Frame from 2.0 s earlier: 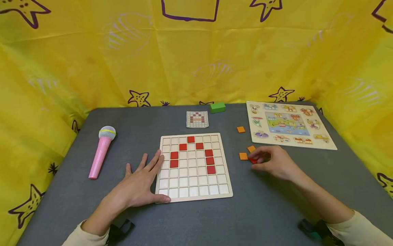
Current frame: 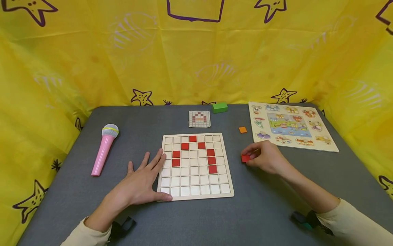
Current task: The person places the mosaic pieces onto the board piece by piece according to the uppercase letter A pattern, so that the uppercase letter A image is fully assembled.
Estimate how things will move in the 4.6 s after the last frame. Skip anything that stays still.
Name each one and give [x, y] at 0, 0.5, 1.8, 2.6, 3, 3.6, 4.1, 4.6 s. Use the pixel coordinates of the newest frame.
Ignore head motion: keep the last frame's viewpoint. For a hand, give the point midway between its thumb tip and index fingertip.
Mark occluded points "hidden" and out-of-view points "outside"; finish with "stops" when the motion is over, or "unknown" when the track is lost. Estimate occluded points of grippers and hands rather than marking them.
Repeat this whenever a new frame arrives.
red square mosaic tile: [245, 159] [231, 159] [191, 167] [177, 171] stops
right hand: [243, 161] [228, 160] [187, 171] [174, 175] [173, 175] [172, 175] [179, 172] [199, 165]

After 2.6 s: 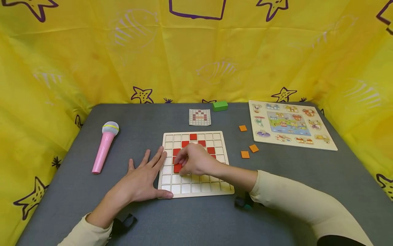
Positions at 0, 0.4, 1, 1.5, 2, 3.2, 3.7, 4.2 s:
right hand: [175, 172] [173, 172] [173, 173] [180, 170] [200, 163] [240, 156] stops

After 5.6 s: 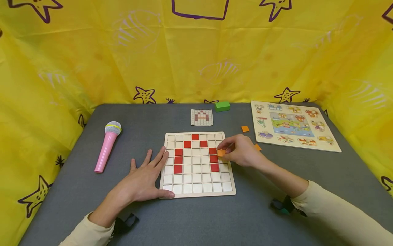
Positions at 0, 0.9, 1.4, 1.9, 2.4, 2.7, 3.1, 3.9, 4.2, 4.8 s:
orange square mosaic tile: [221, 153] [201, 157] [192, 159] [188, 160] stops
right hand: [219, 155] [198, 160] [189, 162] [186, 162] [185, 161] [186, 161] [187, 160] [218, 138] [231, 132] [244, 128]

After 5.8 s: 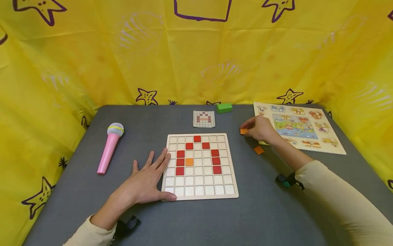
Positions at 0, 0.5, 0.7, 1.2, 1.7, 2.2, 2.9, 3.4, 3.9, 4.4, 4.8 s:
orange square mosaic tile: [244, 131] [234, 135] [230, 138] [219, 146] [210, 153] [202, 158] [199, 160] stops
right hand: [242, 132] [232, 136] [228, 139] [216, 147] [208, 155] [199, 161] [196, 163] [196, 164] [197, 164] [208, 156] [232, 153]

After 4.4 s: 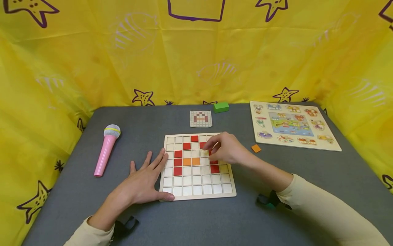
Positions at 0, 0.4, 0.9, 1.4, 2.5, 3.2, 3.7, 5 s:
orange square mosaic tile: [256, 148] [256, 148] [256, 148] [256, 148] [253, 148] [240, 149] [229, 151] hidden
right hand: [205, 156] [229, 152] [252, 150] [255, 150] [251, 150] [237, 150] [225, 153] unknown

